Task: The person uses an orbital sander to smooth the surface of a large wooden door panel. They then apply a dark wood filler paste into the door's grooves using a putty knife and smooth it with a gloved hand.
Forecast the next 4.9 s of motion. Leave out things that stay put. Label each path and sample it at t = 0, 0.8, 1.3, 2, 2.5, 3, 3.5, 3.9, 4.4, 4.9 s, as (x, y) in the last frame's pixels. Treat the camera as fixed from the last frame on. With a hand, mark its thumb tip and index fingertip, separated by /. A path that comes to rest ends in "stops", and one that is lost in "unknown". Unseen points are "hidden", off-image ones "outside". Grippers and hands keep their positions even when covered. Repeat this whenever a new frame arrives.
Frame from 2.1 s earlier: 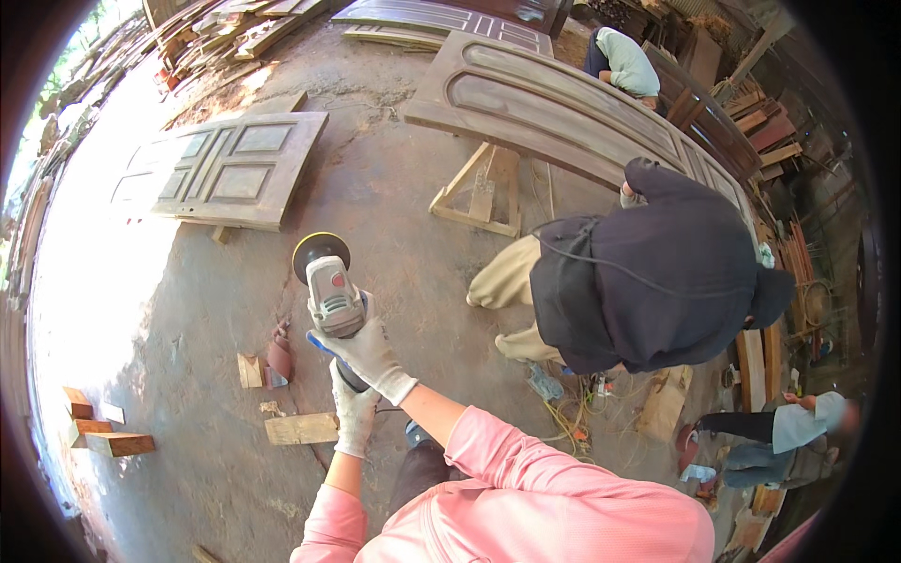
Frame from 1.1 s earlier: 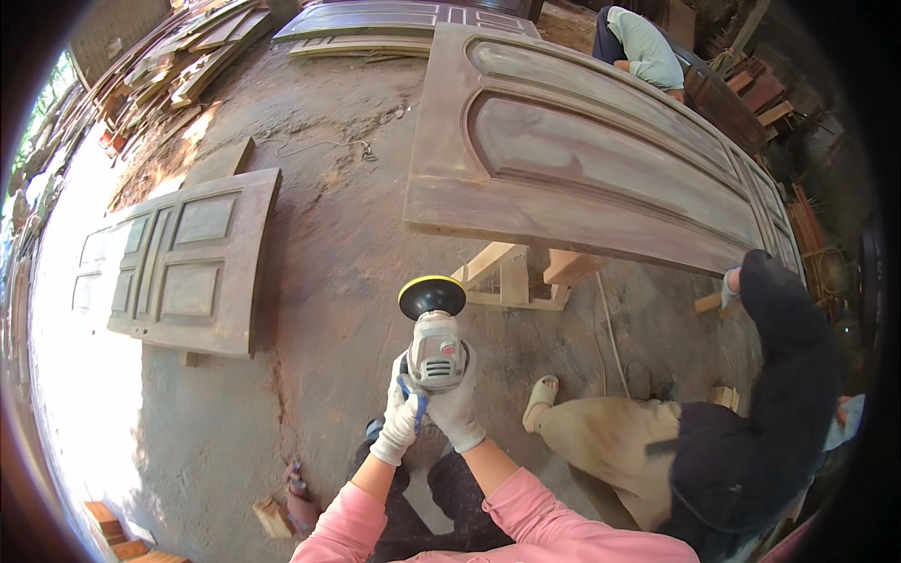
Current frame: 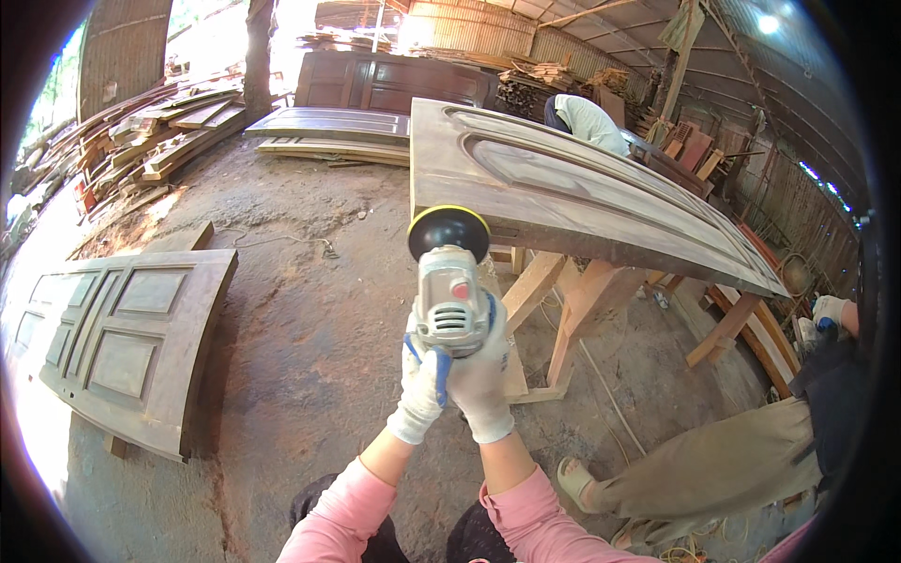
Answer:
gray power sander with black and yellow disc: (452, 304) (455, 295) (501, 302) (495, 310) (522, 307) (487, 301) (592, 303) (493, 295) (502, 293) (602, 355)
left hand: (442, 345)/(422, 305) (443, 332)/(427, 299) (481, 342)/(462, 306) (481, 335)/(464, 307) (502, 344)/(481, 305) (456, 333)/(449, 301) (576, 342)/(558, 301) (479, 326)/(473, 297) (482, 319)/(489, 298) (581, 380)/(573, 351)
right hand: (415, 340)/(478, 290) (426, 332)/(486, 278) (470, 338)/(524, 296) (473, 342)/(524, 297) (486, 338)/(538, 296) (451, 334)/(505, 287) (567, 324)/(597, 298) (490, 330)/(532, 286) (502, 329)/(546, 280) (576, 369)/(606, 353)

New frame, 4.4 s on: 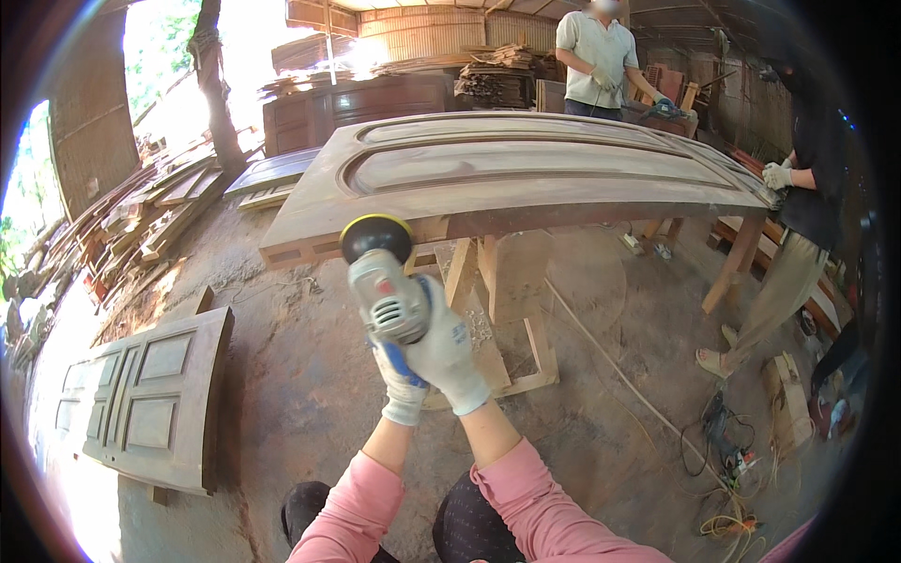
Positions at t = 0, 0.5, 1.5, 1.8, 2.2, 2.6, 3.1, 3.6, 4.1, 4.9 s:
gray power sander with black and yellow disc: (387, 297) (526, 336) (564, 490) (644, 492) (813, 362) (827, 290) (826, 254) (795, 238) (801, 237) (793, 236)
left hand: (379, 325)/(392, 303) (499, 369)/(493, 338) (494, 269)/(499, 205) (481, 287)/(485, 230) (474, 291)/(477, 248) (466, 305)/(461, 253) (661, 214)/(644, 227) (830, 284)/(810, 294) (840, 272)/(820, 279) (834, 283)/(815, 293)
right hand: (381, 333)/(422, 274) (491, 358)/(535, 333) (530, 491)/(558, 493) (614, 497)/(633, 498) (805, 370)/(806, 368) (824, 292)/(821, 298) (826, 247)/(821, 265) (805, 228)/(796, 236) (813, 232)/(797, 237) (813, 225)/(791, 227)

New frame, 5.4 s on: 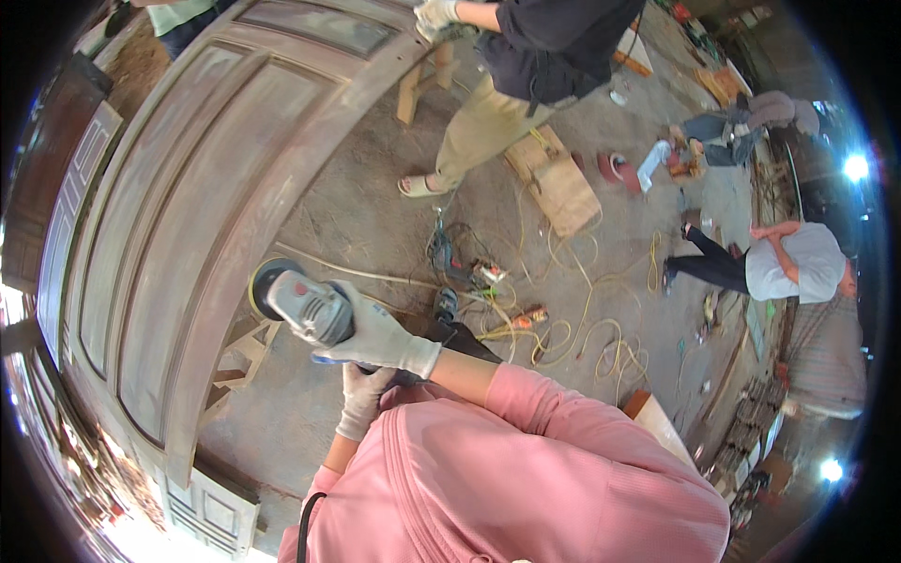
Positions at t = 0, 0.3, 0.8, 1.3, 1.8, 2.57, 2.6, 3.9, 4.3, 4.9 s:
gray power sander with black and yellow disc: (313, 312) (292, 326) (286, 325) (298, 380) (441, 356) (493, 346) (497, 343) (543, 286) (466, 265) (446, 199)
left hand: (397, 364)/(378, 341) (371, 380)/(349, 355) (358, 360)/(338, 334) (365, 408)/(331, 379) (460, 421)/(442, 390) (495, 417)/(480, 374) (499, 414)/(484, 371) (599, 301)/(562, 297) (529, 307)/(486, 290) (509, 228)/(468, 222)
right hand: (320, 356)/(331, 282) (304, 373)/(315, 291) (311, 367)/(307, 291) (521, 292)/(524, 267) (585, 351)/(591, 346) (611, 249)/(598, 252) (610, 237)/(597, 238) (502, 114)/(484, 83) (510, 81)/(501, 70) (509, 107)/(496, 89)

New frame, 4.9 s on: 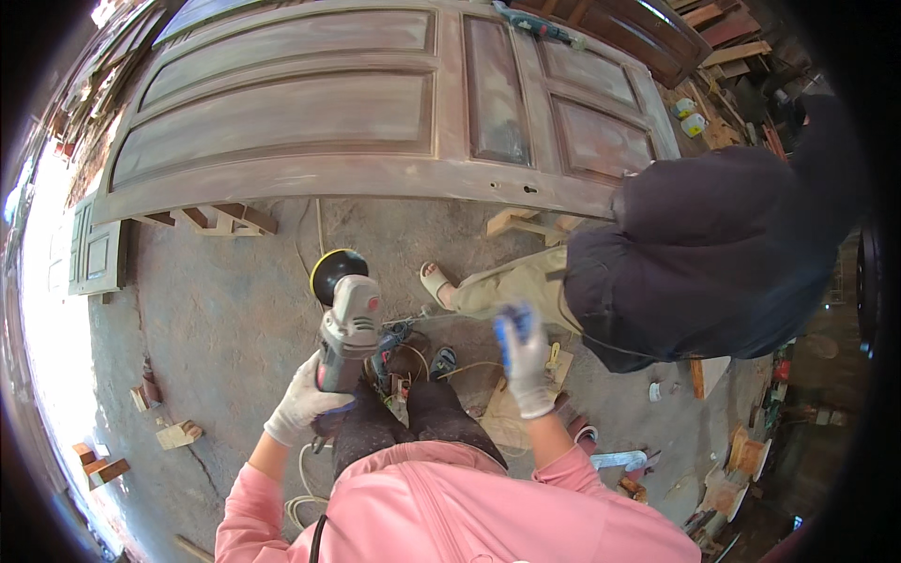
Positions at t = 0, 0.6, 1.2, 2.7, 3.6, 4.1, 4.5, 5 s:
gray power sander with black and yellow disc: (351, 327) (466, 285) (472, 269) (456, 212) (454, 210) (452, 209) (462, 211) (470, 213)
left hand: (354, 398)/(347, 357) (460, 346)/(445, 304) (456, 323)/(453, 284) (459, 255)/(446, 218) (464, 254)/(452, 215) (464, 251)/(454, 215) (467, 256)/(457, 218) (471, 257)/(460, 220)
right hand: (499, 325)/(516, 299) (447, 311)/(493, 272) (452, 291)/(493, 265) (428, 236)/(460, 216) (430, 236)/(461, 215) (428, 236)/(459, 212) (434, 237)/(464, 215) (439, 238)/(470, 214)

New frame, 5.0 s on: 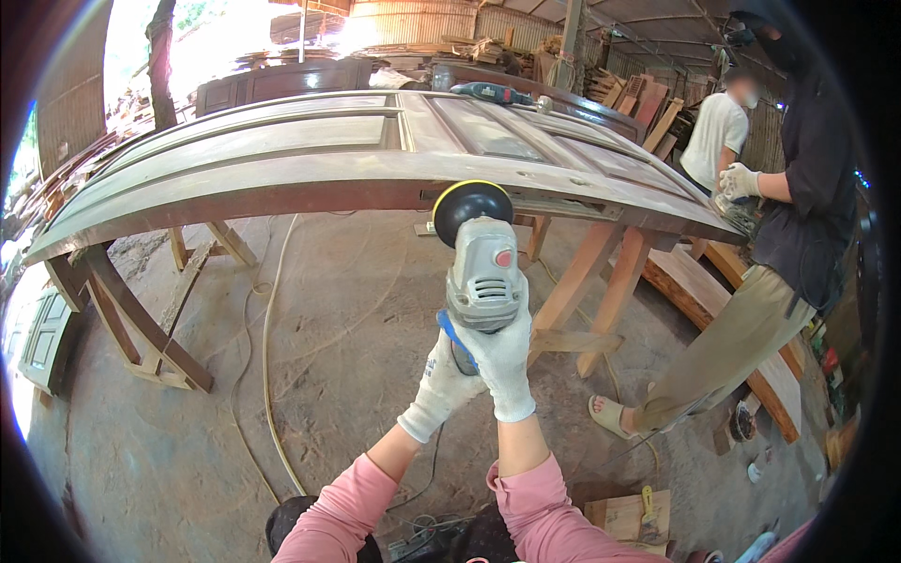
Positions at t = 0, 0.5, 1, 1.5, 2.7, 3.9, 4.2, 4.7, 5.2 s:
gray power sander with black and yellow disc: (486, 273) (451, 270) (467, 269) (505, 268) (438, 268) (469, 273) (466, 270) (459, 267) (509, 273)
left hand: (502, 373)/(467, 314) (496, 372)/(464, 314) (498, 371)/(465, 312) (510, 369)/(476, 310) (494, 362)/(472, 317) (502, 370)/(473, 318) (501, 374)/(473, 316) (501, 364)/(469, 311) (519, 373)/(485, 315)
right hand: (436, 318)/(487, 261) (421, 318)/(473, 256) (425, 317)/(480, 256) (453, 308)/(507, 259) (415, 316)/(468, 250) (429, 321)/(483, 257) (427, 318)/(484, 254) (423, 317)/(482, 251) (456, 320)/(508, 264)

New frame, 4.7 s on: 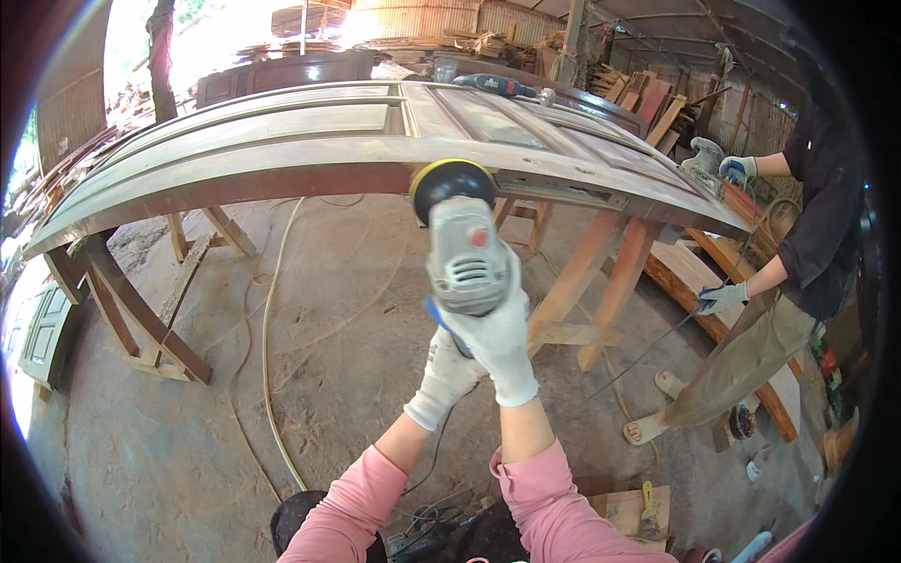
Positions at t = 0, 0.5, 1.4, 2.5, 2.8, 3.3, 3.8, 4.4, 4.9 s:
gray power sander with black and yellow disc: (465, 255) (514, 261) (539, 352) (704, 381) (727, 377) (812, 299) (815, 198) (800, 183) (760, 192)
left hand: (505, 354)/(474, 300) (523, 363)/(490, 304) (523, 430)/(503, 371) (445, 238)/(435, 186) (431, 237)/(414, 190) (354, 244)/(372, 197) (344, 228)/(361, 203) (357, 257)/(362, 217) (332, 282)/(337, 227)
right hand: (429, 304)/(488, 238) (461, 307)/(514, 252) (489, 373)/(538, 336) (725, 396)/(657, 380) (749, 379)/(677, 371) (835, 297)/(794, 297) (834, 192)/(809, 215) (814, 169)/(796, 197) (766, 180)/(757, 201)

